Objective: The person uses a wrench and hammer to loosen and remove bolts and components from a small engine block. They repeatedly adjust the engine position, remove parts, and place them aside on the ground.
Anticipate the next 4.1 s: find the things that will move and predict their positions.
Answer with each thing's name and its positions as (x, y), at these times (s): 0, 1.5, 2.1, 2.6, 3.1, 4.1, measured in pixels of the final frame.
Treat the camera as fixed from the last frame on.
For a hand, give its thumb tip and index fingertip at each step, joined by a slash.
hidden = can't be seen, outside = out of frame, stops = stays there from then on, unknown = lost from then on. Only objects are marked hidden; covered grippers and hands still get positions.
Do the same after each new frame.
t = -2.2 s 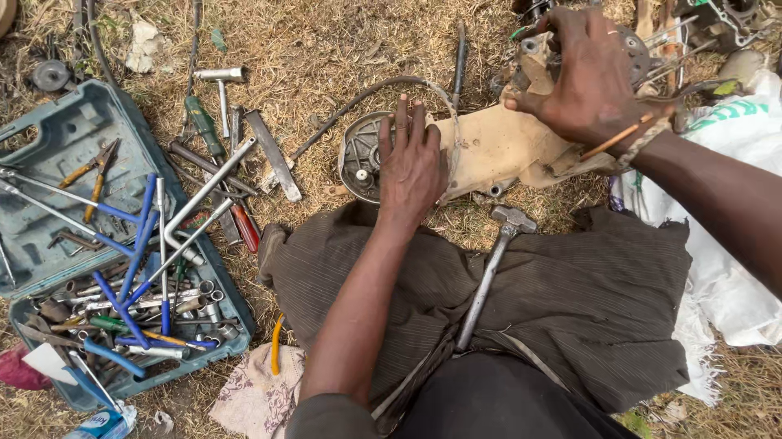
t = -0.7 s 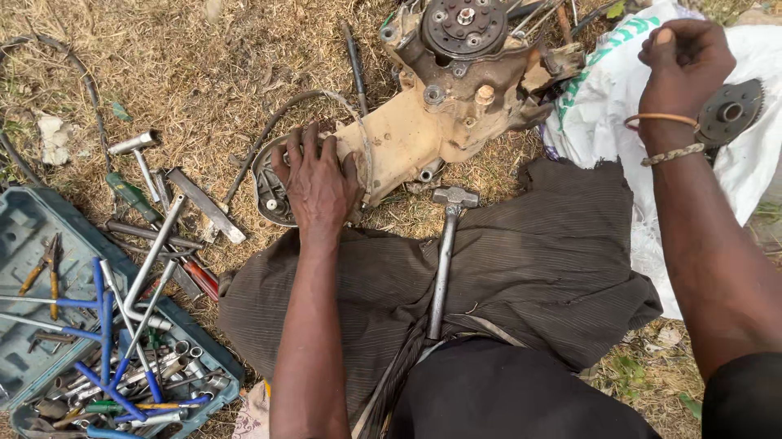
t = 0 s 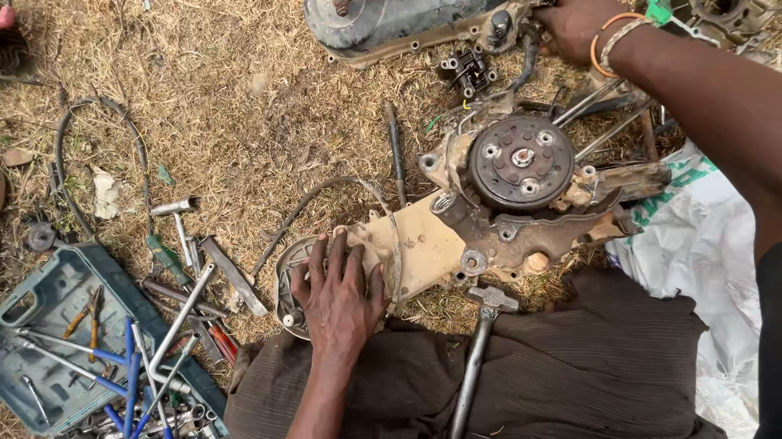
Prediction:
dusty engine block: (440, 238) (452, 243) stops
open-ended steel wrench: hidden hidden (472, 218) (564, 165) (614, 159) (607, 131)
right hand: (537, 48)/(522, 6) (441, 150)/(447, 151) (486, 223)/(464, 197) (613, 221)/(597, 205) (673, 168)/(651, 152) (657, 117)/(651, 117)

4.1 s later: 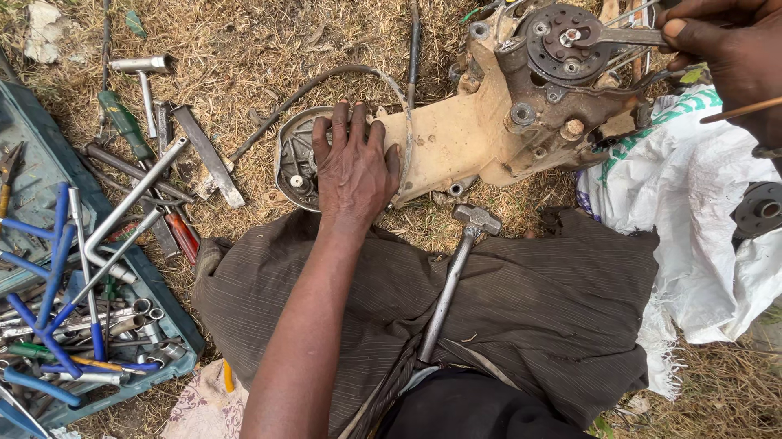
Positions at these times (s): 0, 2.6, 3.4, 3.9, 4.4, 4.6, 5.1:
dusty engine block: (464, 134) (460, 102) (453, 141) (455, 136) (456, 116) (455, 107) (456, 104)
open-ended steel wrench: (629, 37) outside (612, 40) (596, 25) (606, 30) (604, 45) (623, 55)
left hand: (393, 148)/(374, 130) (544, 64)/(551, 50) (523, 37)/(527, 21) (521, 35)/(525, 20) (531, 59)/(528, 44) (535, 55)/(533, 36) (538, 57)/(542, 43)
right hand: (676, 24)/(671, 24) outside (619, 50)/(621, 35) (608, 21)/(610, 15) outside/(641, 0) outside/(640, 16) (603, 66)/(617, 37)

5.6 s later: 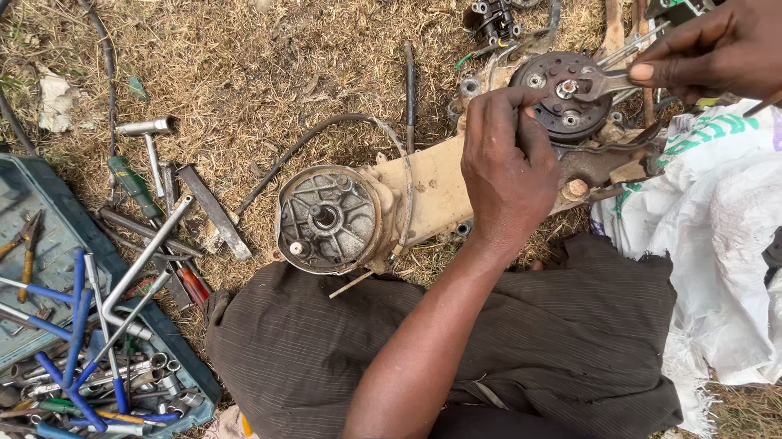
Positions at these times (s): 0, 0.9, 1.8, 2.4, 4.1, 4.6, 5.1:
dusty engine block: (452, 177) (451, 179) (448, 172) (448, 182) (445, 186) (461, 230) (450, 230)
open-ended steel wrench: (621, 80) (599, 66) (624, 70) (621, 59) hidden (609, 198) (619, 196)
left hand: (526, 114)/(533, 97) (523, 117)/(531, 98) (526, 118)/(534, 101) (525, 114)/(533, 95) (537, 93)/(533, 76) (557, 225)/(556, 201) (547, 257)/(560, 220)
right hand: (645, 74)/(643, 76) (594, 47)/(630, 56) (601, 50)/(630, 40) (610, 79)/(630, 52) unknown

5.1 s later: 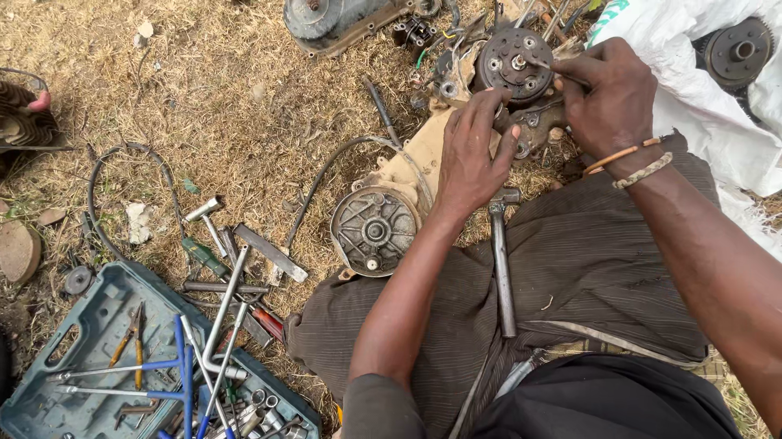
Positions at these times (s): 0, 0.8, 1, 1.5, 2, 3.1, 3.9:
dusty engine block: (437, 146) (428, 139) (428, 135) (432, 128) stops
open-ended steel wrench: (546, 66) (582, 44) (585, 16) (561, 26) (560, 30) (561, 59) hidden
left hand: (516, 128)/(506, 92) (512, 123)/(502, 85) (511, 122)/(500, 85) (511, 123)/(500, 90) (520, 112)/(506, 95) (519, 113)/(508, 91) (512, 105)/(501, 82)
right hand: (567, 79)/(562, 68) (598, 53)/(606, 17) (604, 2)/outside (570, 1)/outside outside outside unknown

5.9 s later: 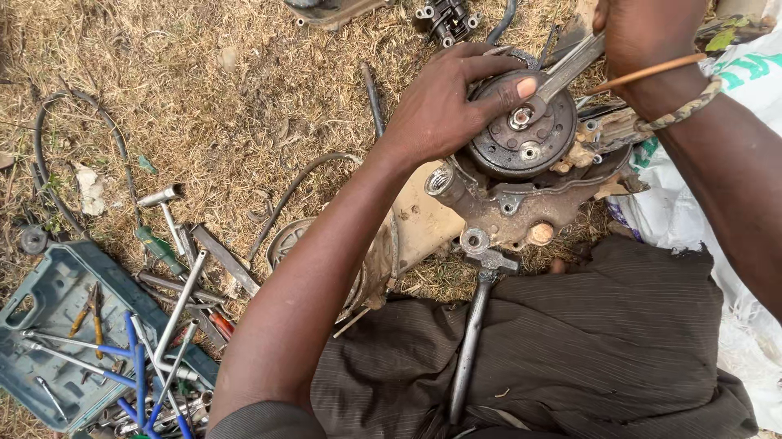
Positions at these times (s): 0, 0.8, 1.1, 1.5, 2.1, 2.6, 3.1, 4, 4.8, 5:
dusty engine block: (446, 213) (460, 214) (463, 223) (455, 193) (473, 184) (490, 177) (504, 172) (504, 175) (484, 180) (436, 173)
open-ended steel wrench: (572, 66) (577, 77) (577, 80) (567, 91) (546, 116) (522, 144) (532, 140) (545, 118) (564, 131) (593, 156)
left hand: (528, 100)/(511, 61) (542, 102)/(513, 64) (544, 96)/(517, 67) (539, 90)/(513, 58) (542, 111)/(536, 68) (545, 89)/(544, 60) (552, 91)/(547, 42) (551, 88)/(545, 52) (529, 73)/(534, 46) (450, 63)/(466, 63)
right hand: outside/(598, 10) (589, 3)/(589, 12) (599, 7)/(595, 3) unknown

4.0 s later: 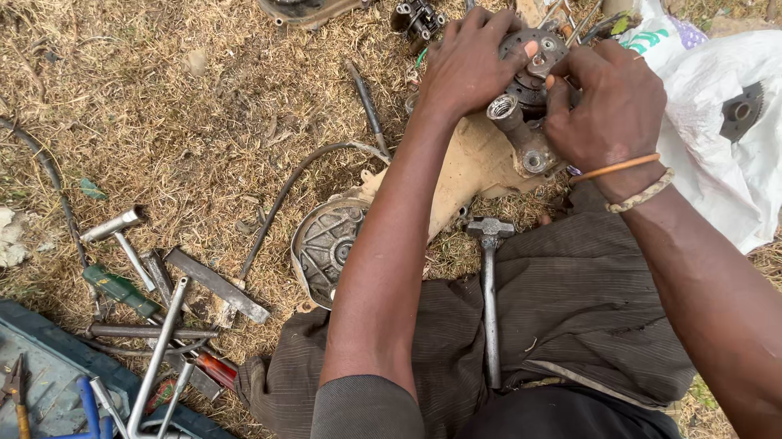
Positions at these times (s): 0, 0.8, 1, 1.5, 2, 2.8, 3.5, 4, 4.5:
dusty engine block: (474, 156) (456, 165) (411, 167) stops
open-ended steel wrench: (546, 67) (581, 60) (609, 74) (494, 280) hidden hidden hidden hidden hidden
metal-handled hammer: (490, 301) (490, 301) (490, 301) (490, 301) (490, 301) (490, 301) (495, 295) (493, 256) (486, 246)
left hand: (532, 53)/(516, 29) (510, 45)/(506, 27) (457, 32)/(460, 39) (467, 300)/(458, 252) outside outside outside outside outside
right hand: (567, 86)/(566, 85) (604, 93)/(607, 72) (641, 100)/(636, 91) (490, 289)/(490, 270) (428, 263)/(422, 249) unknown

